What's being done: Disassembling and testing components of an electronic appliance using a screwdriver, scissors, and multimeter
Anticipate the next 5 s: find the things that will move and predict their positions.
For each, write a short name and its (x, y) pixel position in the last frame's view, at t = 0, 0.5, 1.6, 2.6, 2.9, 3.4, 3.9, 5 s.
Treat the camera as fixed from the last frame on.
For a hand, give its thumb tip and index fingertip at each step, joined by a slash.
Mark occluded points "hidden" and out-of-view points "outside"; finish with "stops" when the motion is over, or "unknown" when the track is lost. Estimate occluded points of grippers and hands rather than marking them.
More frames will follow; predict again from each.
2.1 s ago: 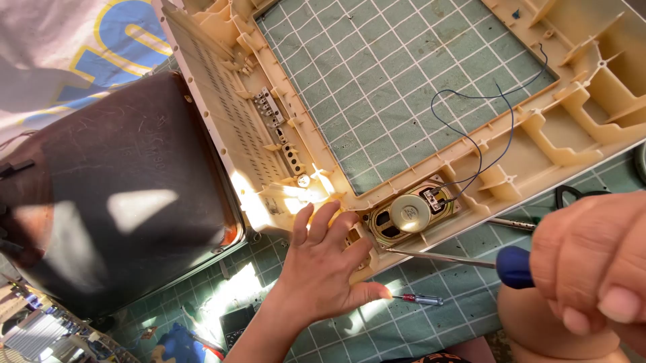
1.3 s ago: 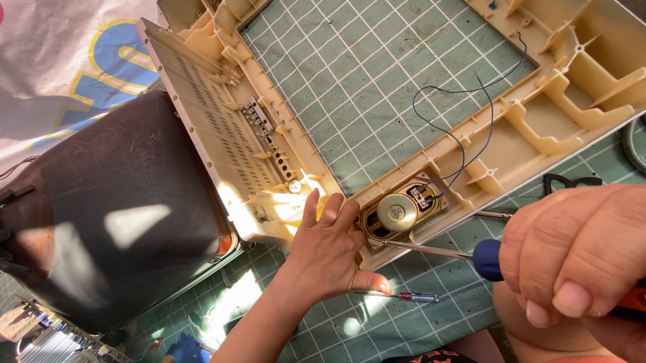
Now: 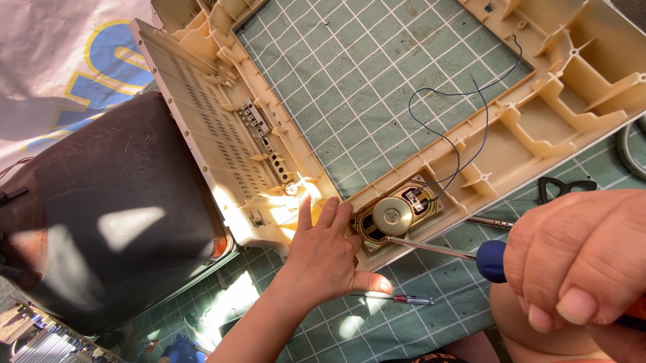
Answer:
large screwdriver with blue and orange handle: (491, 261) (466, 270) (406, 191) (284, 233) (281, 239) (292, 225) (313, 198) (312, 194)
left hand: (390, 292)/(351, 247) (391, 287)/(348, 252) (378, 287)/(351, 246) (329, 273)/(330, 258) (330, 270)/(325, 253) (329, 271)/(330, 261) stops
right hand: (614, 356)/(589, 313) (583, 332)/(587, 325) (462, 168)/(447, 153) (266, 261)/(275, 232) (260, 269)/(273, 238) (275, 251)/(282, 228) (298, 213)/(301, 201) (302, 207)/(302, 196)

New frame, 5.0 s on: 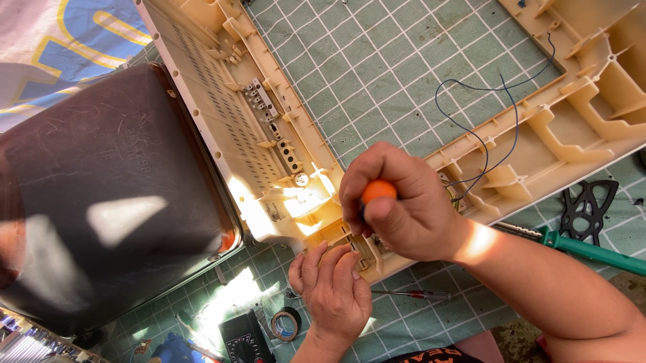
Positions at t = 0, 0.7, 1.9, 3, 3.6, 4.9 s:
large screwdriver with blue and orange handle: (378, 195) (339, 270) (338, 244) (445, 307) (417, 274) (412, 299)
left hand: (352, 272)/(357, 258) (362, 307)/(355, 292) (349, 271)/(343, 255) (355, 273)/(360, 258) stops
right hand: (378, 210)/(356, 194) (332, 323)/(317, 274) (327, 285)/(318, 239) (454, 350)/(433, 307) (458, 348)/(458, 340) (426, 361)/(418, 359)

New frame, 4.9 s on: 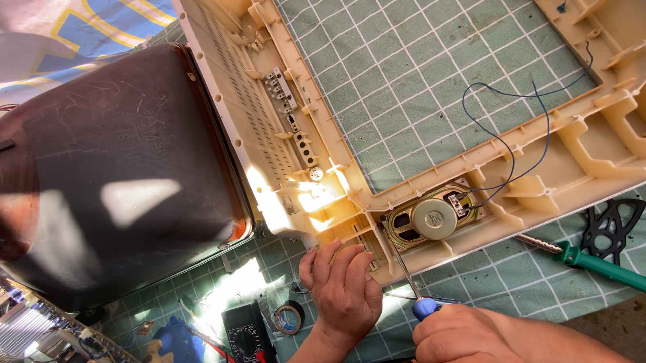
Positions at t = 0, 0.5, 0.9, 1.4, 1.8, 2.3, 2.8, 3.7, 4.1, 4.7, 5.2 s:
large screwdriver with blue and orange handle: (425, 308) (435, 310) (443, 308) (445, 311) (434, 313) (418, 317) (400, 309) (411, 304) (416, 308) (379, 291) (407, 281)
left hand: (364, 275)/(370, 259) (365, 276)/(370, 260) (372, 263)/(374, 253) (385, 245)/(374, 243) (386, 238)/(370, 238) (362, 247)/(367, 238) (353, 250)/(360, 238) (355, 250)/(361, 238) (354, 251)/(362, 237) (350, 248)/(360, 236) (360, 250)/(358, 233)
right hand: outside outside outside (487, 362)/outside (471, 360)/(425, 362) outside outside outside outside outside/(351, 354) (410, 342)/(382, 271)

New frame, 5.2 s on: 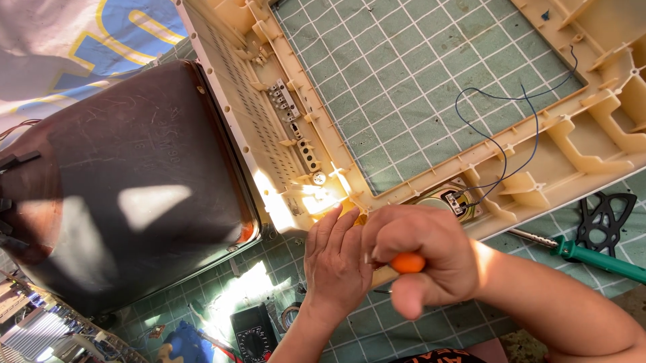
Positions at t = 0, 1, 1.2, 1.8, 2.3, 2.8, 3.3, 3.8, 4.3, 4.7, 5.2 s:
large screwdriver with blue and orange handle: (406, 262) (427, 298) (452, 302) (472, 318) (425, 310) (461, 298) (491, 300) (408, 277) (409, 272) (480, 337) (499, 356)
left hand: (363, 247)/(362, 231) (357, 247)/(364, 233) (357, 249)/(364, 234) (360, 248)/(366, 232) (357, 248)/(365, 233) (359, 245)/(366, 234) (360, 248)/(371, 236) (374, 245)/(367, 232) (362, 243)/(366, 236) (372, 243)/(377, 246) (375, 237)/(367, 243)
right hand: (409, 313)/(383, 256) (432, 346)/(404, 294) (466, 348)/(433, 300) (488, 359)/(436, 315) (433, 358)/(400, 307) (489, 358)/(443, 296) (530, 359)/(464, 299) (412, 328)/(386, 274) (415, 319)/(391, 272) outside/(455, 332) outside/(464, 347)

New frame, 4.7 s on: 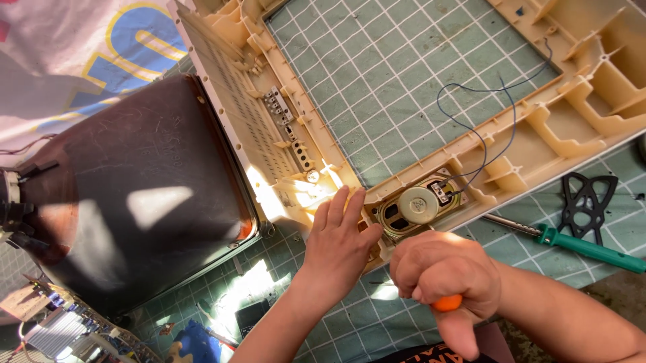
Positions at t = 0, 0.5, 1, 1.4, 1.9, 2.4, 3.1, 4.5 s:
large screwdriver with blue and orange handle: (440, 298) (449, 312) (455, 313) (442, 322) (427, 275) (416, 329) (405, 280) (398, 274)
left hand: (365, 235)/(368, 237) (368, 229)/(361, 236) (371, 228)/(361, 234) (371, 231)/(360, 238) (374, 219)/(364, 224) (382, 226)/(372, 229) (377, 226)/(372, 230) (368, 223)/(372, 228)
right hand: (462, 353)/(421, 297) outside/(434, 314) outside/(443, 311) outside/(430, 321) outside/(446, 347) (415, 358)/(406, 337) (427, 362)/(422, 349) (423, 319)/(439, 327)

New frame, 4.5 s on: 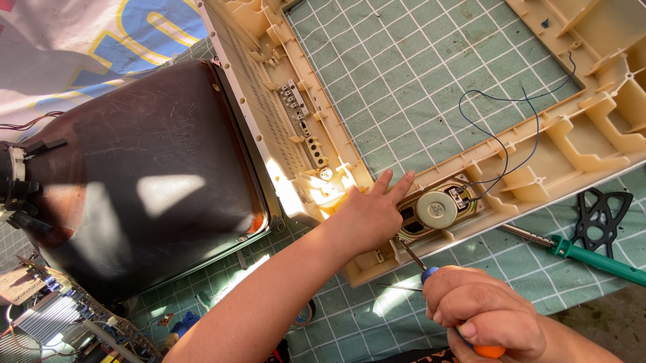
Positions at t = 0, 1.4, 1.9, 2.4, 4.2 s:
large screwdriver with blue and orange handle: (432, 276) (561, 276) (436, 286) stops
left hand: (380, 224)/(383, 229) (408, 260)/(401, 233) (364, 342)/(367, 332) outside (440, 357)/(443, 327)
right hand: (448, 323)/(470, 332) outside/(639, 225) unknown

